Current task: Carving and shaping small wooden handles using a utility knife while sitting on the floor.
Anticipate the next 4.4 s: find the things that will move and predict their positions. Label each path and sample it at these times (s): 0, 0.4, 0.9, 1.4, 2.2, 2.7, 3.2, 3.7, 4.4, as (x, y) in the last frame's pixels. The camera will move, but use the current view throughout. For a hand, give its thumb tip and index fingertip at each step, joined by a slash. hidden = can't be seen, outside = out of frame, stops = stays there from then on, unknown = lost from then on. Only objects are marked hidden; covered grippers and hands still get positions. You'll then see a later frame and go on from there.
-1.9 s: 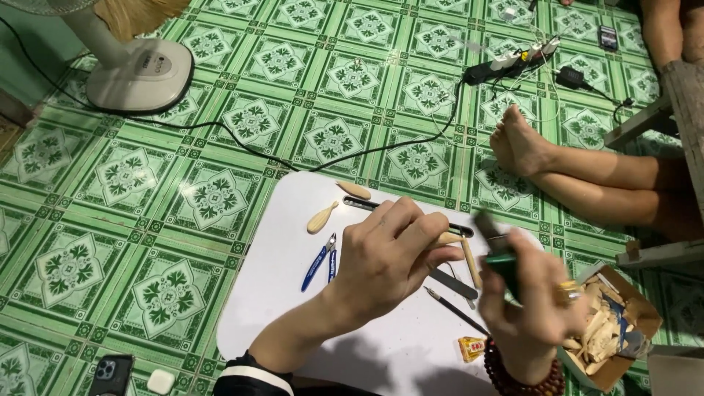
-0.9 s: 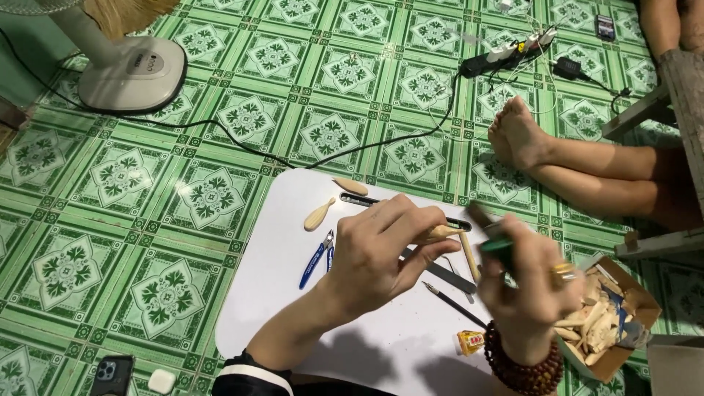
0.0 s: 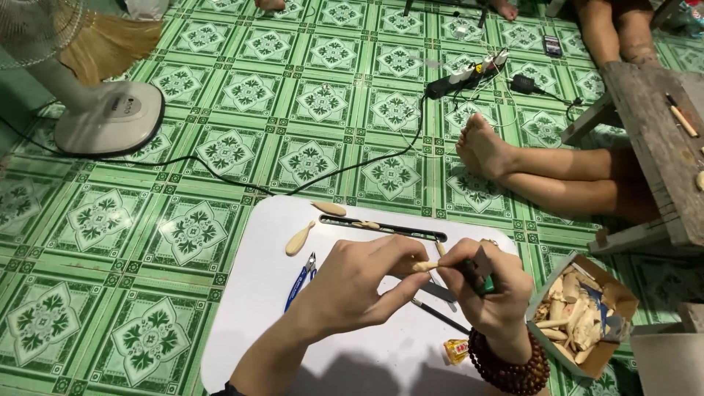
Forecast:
green utility knife: (481, 275) (456, 255) (515, 254) (558, 207) (553, 207) (586, 230) (575, 215) (474, 210) (422, 254)
tapered wooden handle piece: (424, 265) (395, 240) (389, 246) (382, 253) (378, 249) (372, 245) (371, 245) (382, 239) (398, 229)
left hand: (419, 278)/(419, 260) (403, 259)/(410, 236) (396, 257)/(388, 270) (391, 258)/(390, 262) (381, 259)/(396, 250) (371, 255)/(392, 245) (369, 259)/(392, 245) (382, 237)/(390, 239) (408, 261)/(413, 215)
right hand: (439, 273)/(444, 265) (432, 275)/(440, 219) (521, 267)/(473, 232) (609, 188)/(566, 149) (626, 193)/(549, 146) (673, 224)/(592, 165) (662, 207)/(574, 158) (450, 213)/(457, 201) (414, 269)/(420, 225)

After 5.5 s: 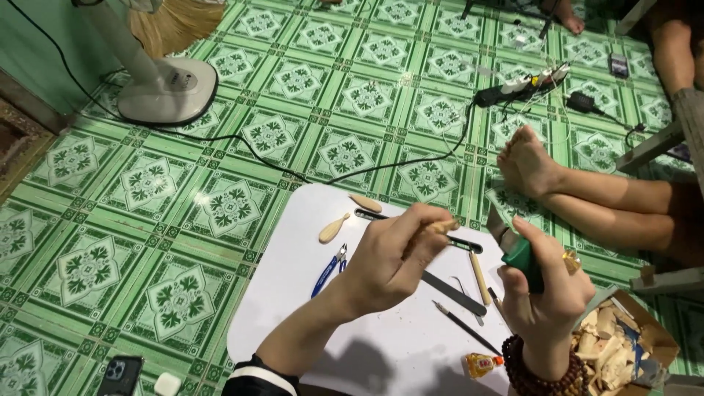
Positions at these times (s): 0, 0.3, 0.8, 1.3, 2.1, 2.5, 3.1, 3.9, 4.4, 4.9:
green utility knife: (517, 251) (509, 253) (477, 270) (531, 262) (532, 256) (500, 263) (484, 267) (488, 265) (514, 257) (495, 270)
tapered wooden handle piece: (435, 230) (432, 240) (442, 252) (436, 240) (431, 256) (441, 238) (454, 241) (433, 250) (453, 242) (442, 257)
left hand: (444, 237)/(451, 225) (463, 272)/(455, 230) (462, 289)/(454, 257) (470, 279)/(448, 252) (470, 270)/(425, 272) (460, 269)/(464, 234) (465, 272)/(458, 240) (464, 269)/(452, 256) (455, 252)/(461, 252) (458, 267)/(463, 248)
right hand: (505, 260)/(518, 222) (486, 263)/(511, 223) (466, 280)/(479, 237) (518, 268)/(539, 233) (523, 256)/(552, 228) (488, 271)/(503, 233) (475, 267)/(494, 239) (478, 264)/(500, 234) (499, 265)/(515, 226) (482, 275)/(498, 236)

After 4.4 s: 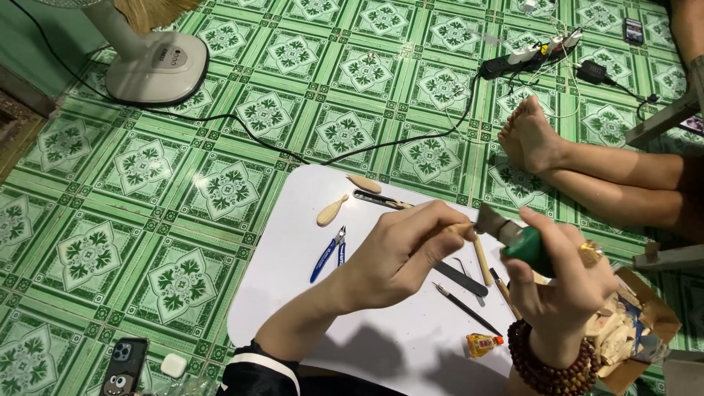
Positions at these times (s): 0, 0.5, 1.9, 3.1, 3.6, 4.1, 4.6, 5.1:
green utility knife: (523, 242) (501, 256) (494, 252) (509, 248) (481, 256) (484, 259) (548, 248) (497, 251)
tapered wooden handle piece: (458, 229) (445, 244) (463, 222) (446, 218) (457, 218) (459, 230) (451, 218) (454, 210)
left hand: (459, 240)/(466, 238) (463, 256)/(468, 235) (461, 240)/(476, 211) (456, 238)/(463, 203) (459, 259)/(471, 196) (469, 264)/(464, 219) (454, 232)/(465, 202) (457, 245)/(478, 193)
right hand: (505, 251)/(524, 209) (488, 261)/(506, 220) (480, 256)/(508, 224) (492, 261)/(512, 218) (466, 267)/(485, 228) (472, 264)/(488, 230) (529, 248)/(564, 214) (477, 261)/(499, 224)

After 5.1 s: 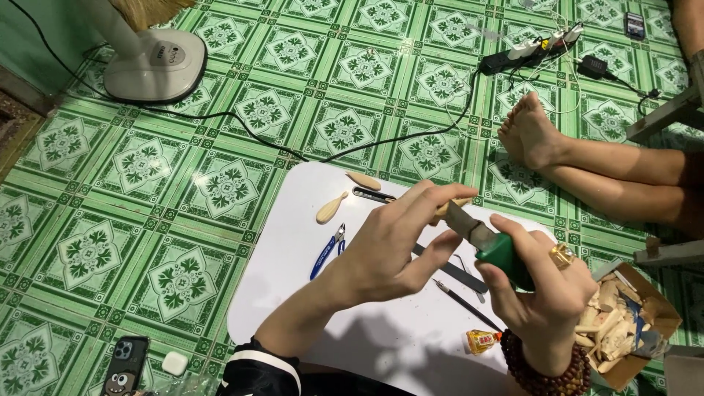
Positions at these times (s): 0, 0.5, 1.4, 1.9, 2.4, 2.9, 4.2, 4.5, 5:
green utility knife: (493, 247) (484, 250) (486, 249) (516, 245) (499, 245) (479, 250) stops
tapered wooden handle piece: (449, 207) (464, 212) (452, 208) (446, 205) (443, 213) (459, 211) (466, 212) (467, 212) (469, 217)
left hand: (453, 241)/(472, 189) (471, 253)/(476, 181) (475, 244)/(460, 223) (447, 221)/(463, 193) (446, 226)/(470, 194) (437, 241)/(478, 194) (464, 251)/(476, 184) (466, 248)/(478, 193) (470, 257)/(478, 202)
right hand: (473, 257)/(495, 220) (470, 261)/(488, 221) (480, 249)/(511, 222) (494, 250)/(526, 214) (478, 255)/(506, 215) (463, 260)/(482, 219) stops

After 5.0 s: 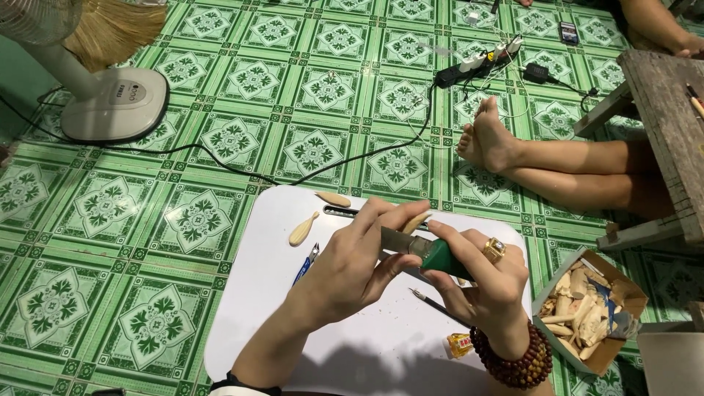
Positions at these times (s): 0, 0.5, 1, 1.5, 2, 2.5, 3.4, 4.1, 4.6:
green utility knife: (431, 252) (433, 254) (436, 256) (440, 250) (433, 251) (434, 250) (600, 163) (591, 164) (589, 164)
tapered wooden handle piece: (415, 222) (415, 225) (415, 235) (391, 251) (412, 229) (393, 243) (357, 269) hidden hidden
left hand: (420, 260)/(420, 207) (424, 260)/(423, 203) (426, 264)/(423, 224) (427, 260)/(416, 232) (426, 260)/(425, 216) (419, 253)/(413, 230) (392, 270)/(372, 274) (390, 258)/(410, 246) (400, 274)/(423, 251)
right hand: (420, 265)/(433, 224) (418, 268)/(432, 225) (424, 268)/(439, 226) (430, 261)/(447, 221) (419, 264)/(436, 222) (422, 258)/(443, 222) (625, 153)/(599, 130) (621, 156)/(596, 129) (617, 156)/(592, 126)

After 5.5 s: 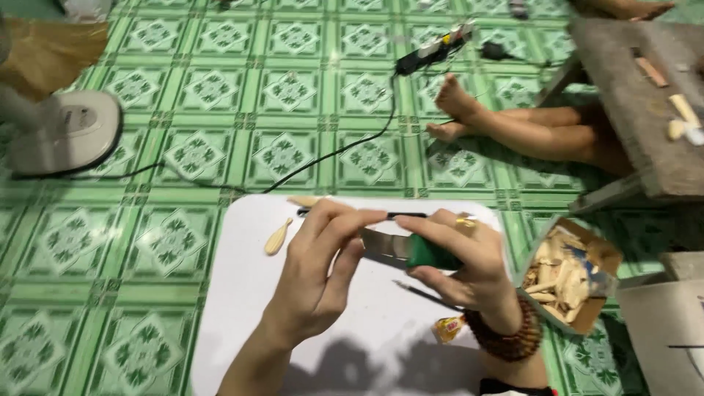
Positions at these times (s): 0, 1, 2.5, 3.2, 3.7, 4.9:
green utility knife: (414, 250) (427, 230) (445, 224) (404, 239) (471, 213) (410, 248)
tapered wooden handle piece: hidden (370, 232) (354, 212) (376, 219) (359, 226) hidden
left hand: (359, 241)/(382, 218) (386, 233)/(375, 223) (373, 227)/(365, 195) (373, 255)/(380, 217) (385, 247)/(372, 221) (359, 261)/(387, 221)
right hand: (403, 270)/(400, 221) (420, 231)/(437, 201) (432, 224)/(457, 194) (396, 249)/(404, 209) (453, 214)/(471, 182) (400, 259)/(408, 218)

